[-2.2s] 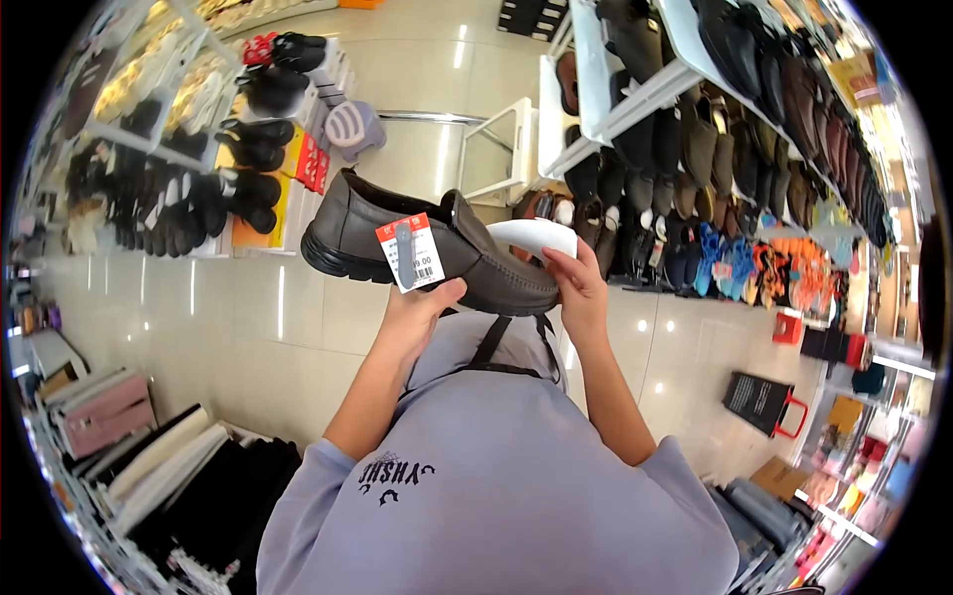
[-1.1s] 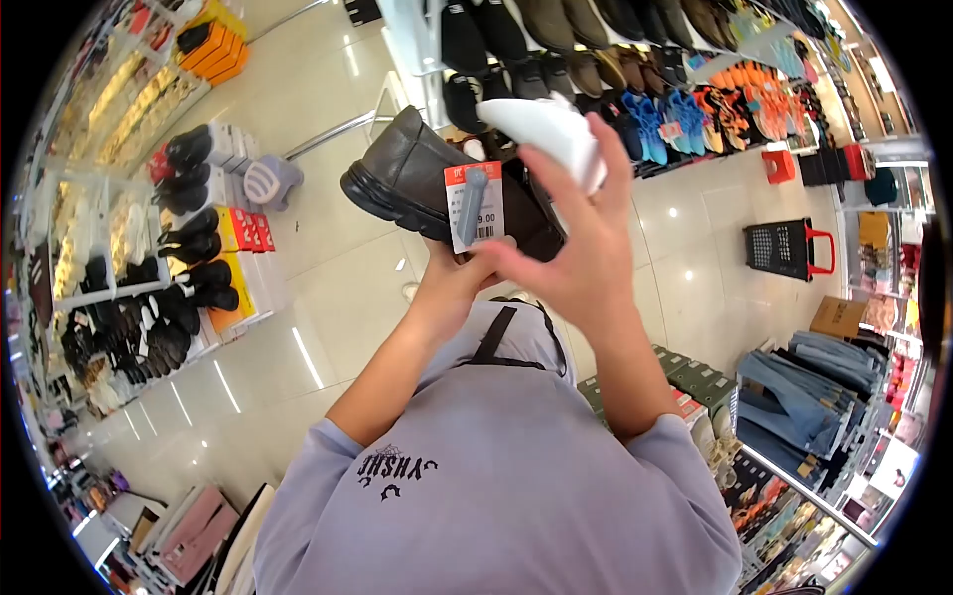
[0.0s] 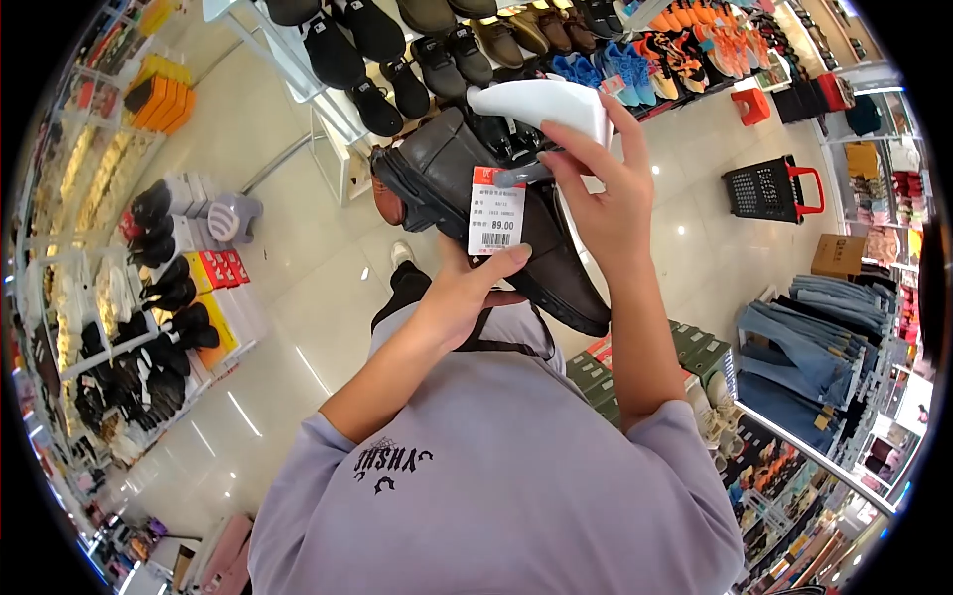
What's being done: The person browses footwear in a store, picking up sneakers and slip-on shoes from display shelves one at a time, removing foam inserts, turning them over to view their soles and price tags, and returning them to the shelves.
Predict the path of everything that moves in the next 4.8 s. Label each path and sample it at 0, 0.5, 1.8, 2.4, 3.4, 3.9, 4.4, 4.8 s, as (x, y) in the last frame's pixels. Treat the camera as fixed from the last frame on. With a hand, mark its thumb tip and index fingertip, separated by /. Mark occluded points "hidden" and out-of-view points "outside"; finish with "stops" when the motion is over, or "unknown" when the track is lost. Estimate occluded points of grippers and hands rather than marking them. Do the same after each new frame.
dark gray-brown leather loafer: (491, 220) (316, 131) (390, 101) (724, 256) (813, 300) (834, 150) (821, 86) (812, 76)
white foam shoe insert: (548, 107) (447, 35) (587, 217) (716, 275) (778, 296) (805, 183) (794, 132) (782, 124)
left hand: (518, 247)/(498, 226) (421, 214)/(429, 195) (438, 217)/(454, 197) (620, 292)/(599, 253) (732, 314)/(704, 295) (776, 183)/(747, 181) (763, 100)/(754, 131) (751, 85)/(752, 116)
right hand: (557, 156)/(553, 127) (448, 84)/(453, 50) (584, 258)/(633, 248) (720, 307)/(745, 297) (789, 306)/(784, 299) (815, 191)/(809, 190) (798, 131)/(794, 128) (784, 120)/(780, 122)

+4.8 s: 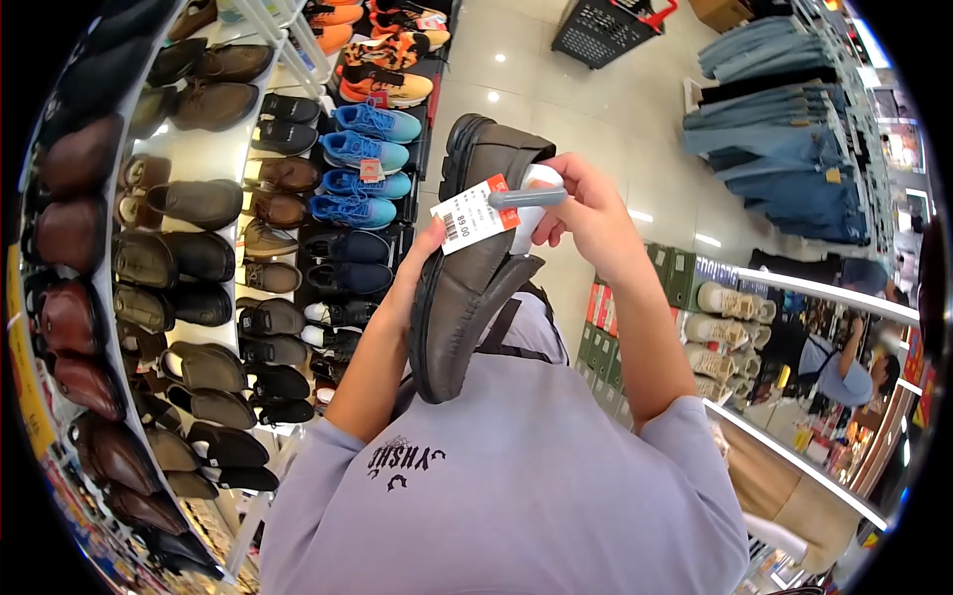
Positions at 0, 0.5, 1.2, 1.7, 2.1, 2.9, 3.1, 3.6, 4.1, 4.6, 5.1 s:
dark gray-brown leather loafer: (474, 256) (446, 201) (352, 299) (238, 281) (187, 169) (196, 162) stops
white foam shoe insert: (536, 201) (495, 153) hidden hidden hidden hidden hidden hidden hidden hidden hidden
reddish-brown leather loafer: (77, 153) (77, 153) (77, 153) (77, 153) (77, 153) (77, 153) (77, 153) (54, 158) (69, 202) (336, 337) (443, 491)
white foam shoe insert: hidden hidden hidden hidden hidden hidden hidden hidden hidden (365, 265) (465, 433)
left hand: (433, 214)/(486, 223) (418, 178)/(456, 167) (314, 305)/(328, 262) (229, 305)/(233, 306) (322, 309)/(325, 307) (490, 296)/(493, 292) (456, 304)/(458, 306) (468, 286)/(470, 285) (383, 276)/(379, 285) (416, 346)/(355, 325) (528, 449)/(446, 471)
right hand: (533, 193)/(531, 187) (494, 158)/(476, 150) (358, 258)/(347, 250) (333, 284)/(312, 251) (242, 164)/(236, 165) (205, 155)/(222, 173) (99, 136)/(116, 176) (78, 134)/(104, 152) (167, 48)/(179, 133) (427, 203)/(436, 208) (466, 436)/(445, 468)

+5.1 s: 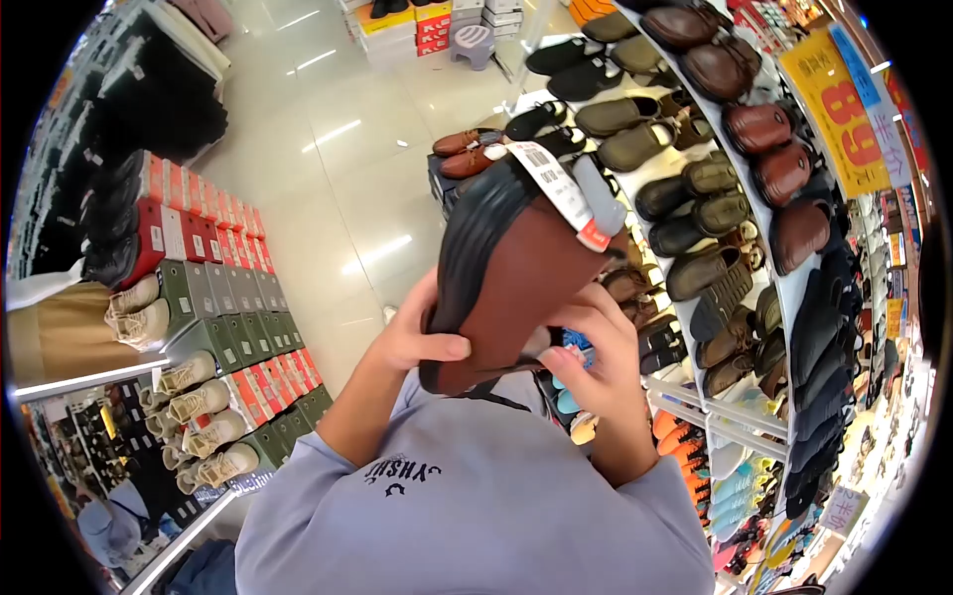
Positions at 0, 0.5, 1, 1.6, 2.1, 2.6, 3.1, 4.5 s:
reddish-brown leather loafer: (514, 268) (273, 243) (278, 225) (302, 79) outside outside outside outside
white foam shoe insert: (536, 342) hidden hidden (308, 59) outside outside outside outside
left hand: (466, 350)/(480, 252) (278, 269)/(239, 205) (316, 253)/(238, 215) (310, 152)/(296, 84) (363, 34)/(351, 9) outside unknown
right hand: (543, 347)/(548, 315) (299, 284)/(287, 230) (294, 212)/(309, 212) (303, 83)/(320, 76) outside outside outside outside

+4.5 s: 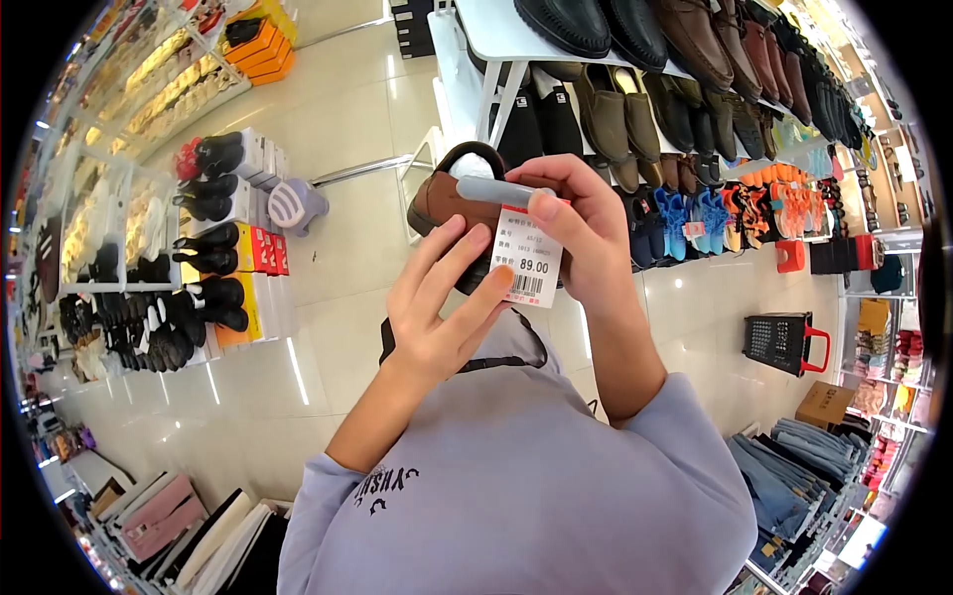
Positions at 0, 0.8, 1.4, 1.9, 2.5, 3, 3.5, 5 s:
reddish-brown leather loafer: (465, 211) (381, 131) (427, 223) (482, 238) (604, 334) (669, 446) (668, 480) (815, 368)
white foam shoe insert: (472, 167) (415, 86) hidden hidden hidden hidden hidden (819, 376)
left hand: (506, 289)/(506, 265) (382, 191)/(371, 116) (350, 130)/(395, 119) (408, 127)/(436, 118) (592, 251)/(598, 220) (679, 426)/(698, 376) (705, 424)/(710, 379) (824, 365)/(809, 352)
right hand: (534, 201)/(519, 179) (438, 157)/(459, 126) (578, 344)/(552, 286) (585, 377)/(575, 322) (645, 436)/(644, 392) (661, 513)/(668, 480) (661, 554)/(677, 527) (813, 385)/(818, 379)

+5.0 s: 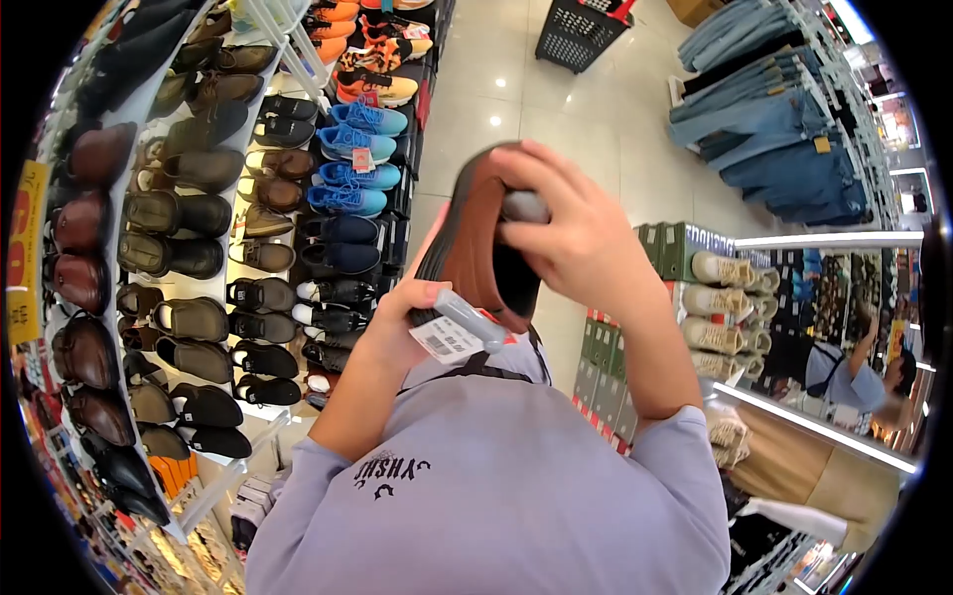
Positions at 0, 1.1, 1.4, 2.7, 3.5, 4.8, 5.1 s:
reddish-brown leather loafer: (476, 245) (511, 157) (432, 126) (265, 134) (376, 20) (515, 8) (516, 3)
white foam shoe insert: (523, 208) (560, 136) (502, 59) outside outside hidden outside
left hand: (436, 291)/(459, 206) (525, 188)/(494, 142) (417, 123)/(421, 111) (225, 193)/(255, 128) (331, 19)/(349, 14) (553, 16)/outside (514, 5)/(477, 3)
right hand: (534, 234)/(521, 223) (558, 142)/(534, 149) (521, 67)/(512, 65) outside outside outside outside

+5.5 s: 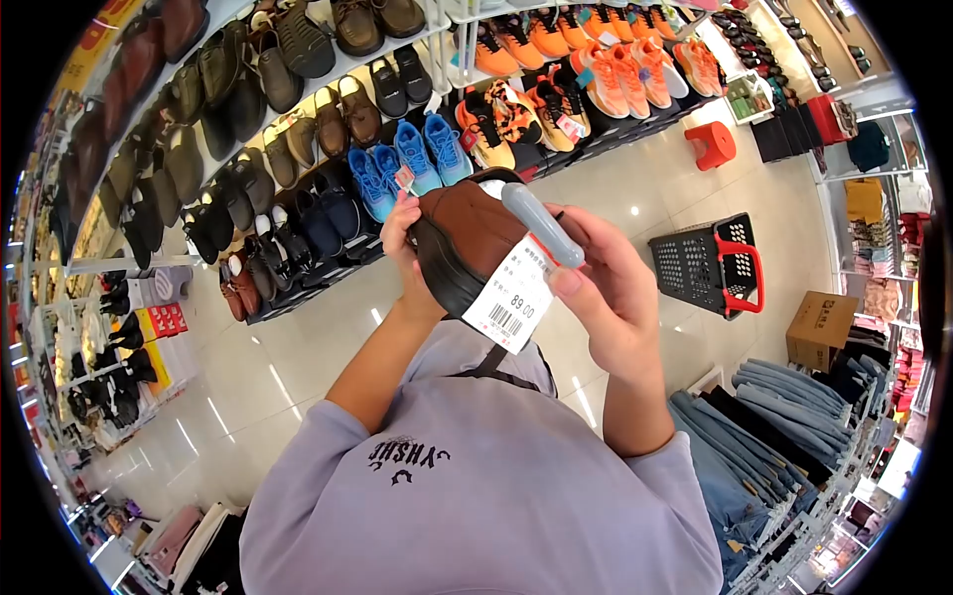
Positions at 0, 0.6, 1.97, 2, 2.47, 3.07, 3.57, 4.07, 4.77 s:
reddish-brown leather loafer: (465, 245) (301, 130) outside outside outside stops
white foam shoe insert: (493, 189) (345, 110) hidden hidden hidden hidden hidden hidden hidden
left hand: (414, 200)/(495, 184) (338, 183)/(300, 128) outside outside (230, 54)/(231, 49) (484, 359)/(492, 361) (314, 362)/(319, 360) (396, 453)/(404, 450) (302, 437)/(311, 434)
right hand: (557, 275)/(556, 210) (367, 164)/(384, 77) outside outside outside/(227, 6) (458, 142)/(464, 148) (440, 210)/(447, 213) (316, 273)/(323, 272) (187, 176)/(201, 184)

